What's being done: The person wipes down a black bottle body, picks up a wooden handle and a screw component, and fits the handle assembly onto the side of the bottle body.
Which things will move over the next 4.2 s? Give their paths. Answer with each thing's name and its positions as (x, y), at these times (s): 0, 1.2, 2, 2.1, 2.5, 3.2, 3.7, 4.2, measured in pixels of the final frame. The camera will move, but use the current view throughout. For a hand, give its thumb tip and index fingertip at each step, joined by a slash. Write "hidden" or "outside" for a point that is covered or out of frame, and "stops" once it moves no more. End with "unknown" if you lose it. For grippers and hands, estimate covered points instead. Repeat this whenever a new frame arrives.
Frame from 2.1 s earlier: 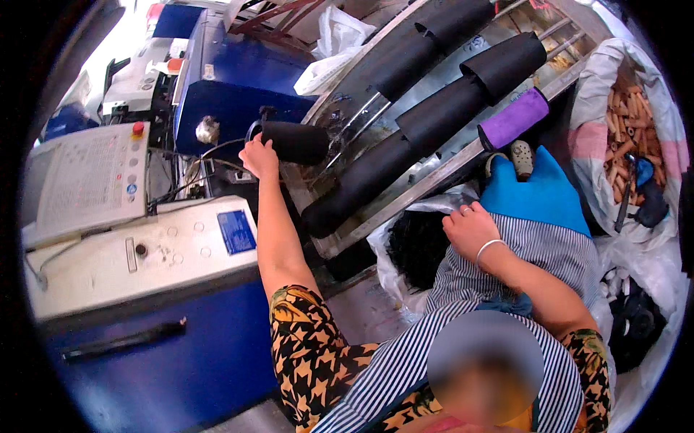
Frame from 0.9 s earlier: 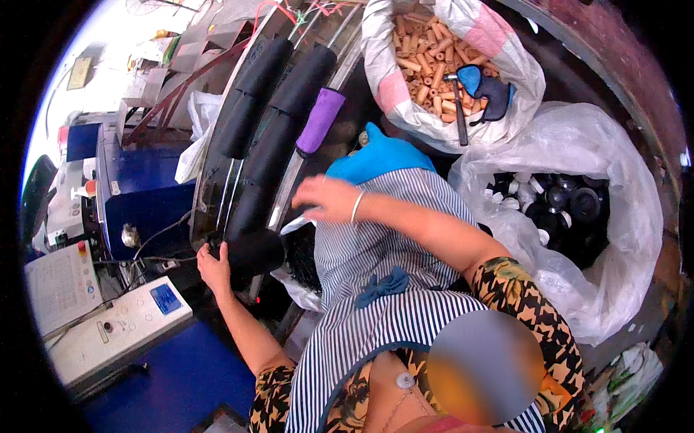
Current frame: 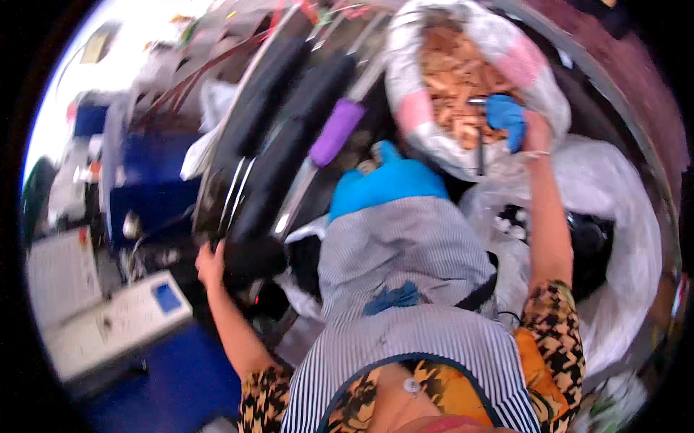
black bottle body: (254, 259) (238, 306) (251, 241) (261, 256) (311, 285) (383, 215) (384, 216) (388, 212)
blue and grey wiping cloth: (506, 119) (198, 247) (297, 244) (310, 247) (323, 260) (492, 150) (496, 128) (496, 128)
left hand: (226, 246)/(215, 246) (271, 321)/(258, 320) (220, 290)/(229, 270) (231, 281)/(243, 262) (254, 270)/(268, 249) (318, 250)/(311, 235) (320, 254)/(313, 239) (332, 252)/(327, 235)
right hand: (520, 110)/(515, 110) (226, 260)/(210, 237) (278, 245)/(264, 234) (272, 237)/(254, 222) (353, 291)/(292, 234) (499, 153)/(506, 146) (455, 127)/(462, 125) (454, 169)/(464, 143)

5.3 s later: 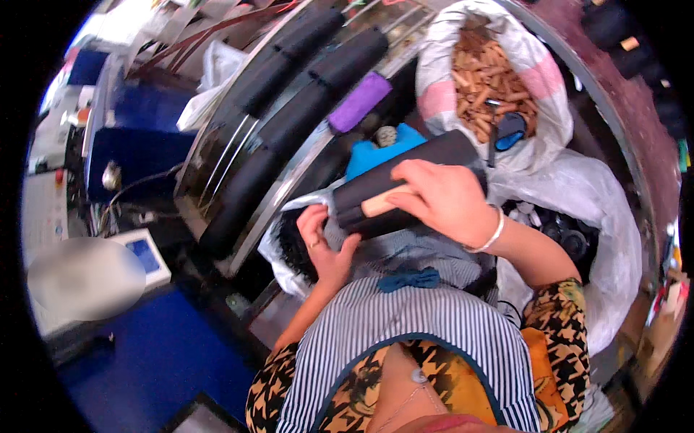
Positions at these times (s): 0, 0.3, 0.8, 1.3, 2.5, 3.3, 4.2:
black bottle body: (403, 186) (395, 184) (298, 133) (295, 158) (369, 219) (390, 229) (372, 211)
wooden handle: (385, 201) (359, 150) (317, 102) (310, 114) (305, 192) (334, 216) (299, 184)
small hammer: (492, 132) (495, 131) (498, 129) (338, 73) (480, 133) stops
black round base cap: hidden hidden hidden hidden (580, 253) (578, 252) (459, 190)
left hand: (365, 234)/(332, 212) (340, 215)/(324, 194) (312, 145)/(331, 142) (313, 147)/(331, 143) (305, 244)/(276, 202) (321, 225)/(310, 200) (273, 216)/(275, 195)
right hand: (395, 201)/(407, 184) (471, 123)/(477, 113) (493, 151)/(501, 139) (390, 118)/(391, 82) (531, 230)/(534, 235) (567, 236)/(572, 236) (461, 226)/(453, 172)

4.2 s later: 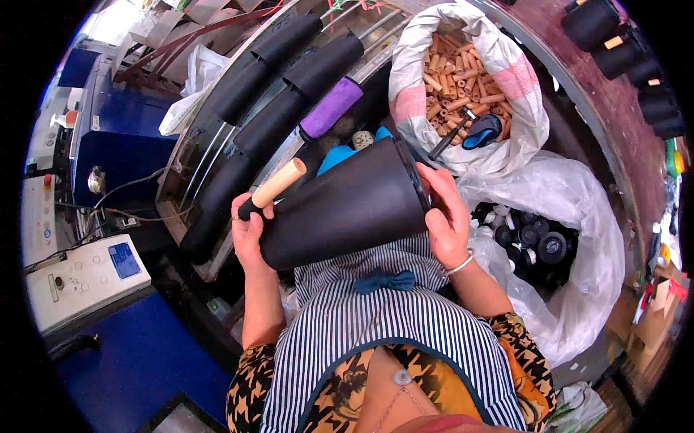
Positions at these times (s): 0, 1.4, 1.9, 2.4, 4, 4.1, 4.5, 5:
black bottle body: (345, 206) (375, 198) (359, 171) (389, 157) (354, 135) (352, 135) (351, 139) (327, 139)
wooden handle: (279, 183) (314, 161) (315, 203) (344, 189) (332, 182) (333, 184) (340, 185) (307, 177)
black round base cap: (412, 176) (459, 166) hidden hidden hidden hidden hidden hidden
black screw lid with white stopper: hidden hidden hidden (503, 224) (437, 168) (435, 168) (432, 145) (400, 143)
left hand: (255, 212)/(257, 193) (302, 186)/(292, 175) (318, 219)/(327, 217) (355, 196)/(363, 193) (352, 177)/(358, 178) (355, 181)/(359, 180) (361, 180)/(368, 178) (323, 167)/(335, 165)
right hand: (426, 216)/(419, 169) (470, 204)/(466, 213) (507, 198)/(501, 198) (529, 223)/(529, 223) (430, 173)/(466, 135) (427, 170)/(469, 127) (426, 135)/(456, 112) (420, 172)/(379, 128)

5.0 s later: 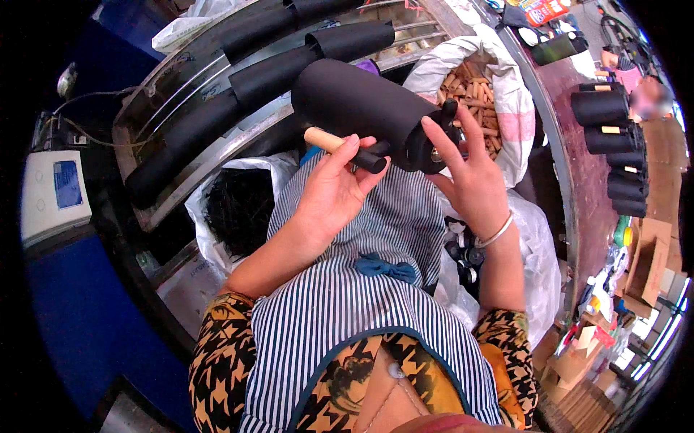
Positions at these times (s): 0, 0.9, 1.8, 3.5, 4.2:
black bottle body: (363, 110) (359, 117) (347, 67) (600, 121) hidden
wooden handle: (325, 141) (312, 146) (346, 156) (607, 131) hidden
left hand: (349, 137)/(359, 139) (335, 142)/(345, 142) (392, 175)/(378, 156) (358, 152)/(354, 144) (338, 133)/(340, 124)
right hand: (435, 176)/(427, 124) (407, 179)/(457, 125) (435, 159)/(396, 177) (592, 129)/(593, 134) (371, 174)/(365, 166)

